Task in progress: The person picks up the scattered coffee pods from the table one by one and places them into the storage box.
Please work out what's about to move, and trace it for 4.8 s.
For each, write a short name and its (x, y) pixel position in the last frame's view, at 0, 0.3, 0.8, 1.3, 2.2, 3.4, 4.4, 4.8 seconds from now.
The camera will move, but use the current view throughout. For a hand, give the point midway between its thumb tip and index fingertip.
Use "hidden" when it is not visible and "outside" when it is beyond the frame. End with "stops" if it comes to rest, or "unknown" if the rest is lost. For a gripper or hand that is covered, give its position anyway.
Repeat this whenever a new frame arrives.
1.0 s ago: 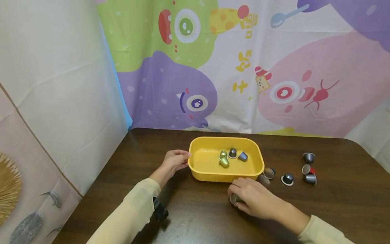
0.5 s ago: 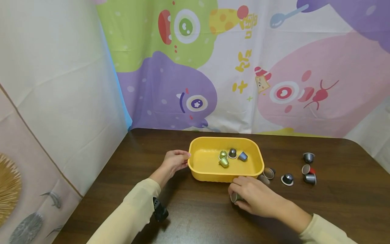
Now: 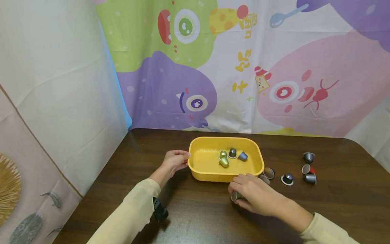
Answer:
olive green coffee pod: (235, 196) (235, 195) (236, 194) (236, 189) (236, 180) (240, 163) (242, 152) (237, 167)
right hand: (230, 194) (229, 194) (229, 191) (229, 187) (229, 179) (233, 165) (237, 153) (234, 149)

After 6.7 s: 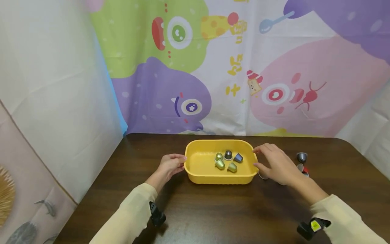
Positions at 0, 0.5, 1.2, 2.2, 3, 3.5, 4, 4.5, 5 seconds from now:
black coffee pod with gold foil lid: (263, 175) (263, 175) (264, 174) (266, 175) (266, 171) (267, 168) (267, 164) (268, 161) (265, 160)
right hand: (248, 156) (256, 160) (257, 170) (258, 173) (257, 168) (257, 165) (258, 162) (259, 159) (256, 157)

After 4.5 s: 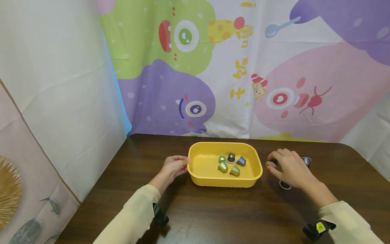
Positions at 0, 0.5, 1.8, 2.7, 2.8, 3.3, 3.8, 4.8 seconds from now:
black coffee pod with gold foil lid: (272, 165) (269, 163) (258, 161) (252, 158) (252, 158) (252, 157) (249, 156) (243, 155)
right hand: (263, 162) (260, 161) (249, 159) (244, 158) (244, 158) (244, 158) (242, 157) (236, 157)

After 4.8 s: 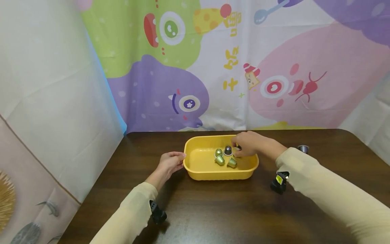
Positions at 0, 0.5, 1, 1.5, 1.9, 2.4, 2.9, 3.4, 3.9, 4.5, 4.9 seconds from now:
black coffee pod with gold foil lid: (237, 148) (233, 147) (227, 144) (227, 157) stops
right hand: (231, 150) (229, 149) (225, 143) (222, 143) (227, 146) (236, 152) (246, 154) (258, 155) (268, 163) (275, 171) (273, 172)

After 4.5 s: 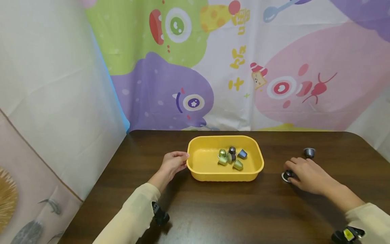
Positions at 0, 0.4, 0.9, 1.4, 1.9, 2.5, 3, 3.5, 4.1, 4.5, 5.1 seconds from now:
dark coffee pod with silver rim: (288, 176) (286, 175) (283, 175) (281, 170) (280, 171) (280, 170) (279, 168) (279, 168) (277, 163) (272, 157) (267, 152)
right hand: (281, 173) (278, 174) (275, 173) (272, 169) (271, 170) (270, 169) (270, 167) (269, 167) (267, 162) (264, 157) (258, 153)

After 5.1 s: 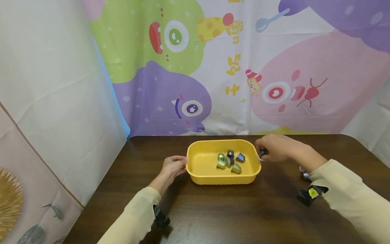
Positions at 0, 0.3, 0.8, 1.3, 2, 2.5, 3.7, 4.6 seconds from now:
dark coffee pod with silver rim: (263, 154) (257, 153) (247, 150) (237, 145) (227, 165) stops
right hand: (255, 155) (250, 154) (242, 153) (233, 148) (219, 144) (230, 150) (275, 161) (297, 171)

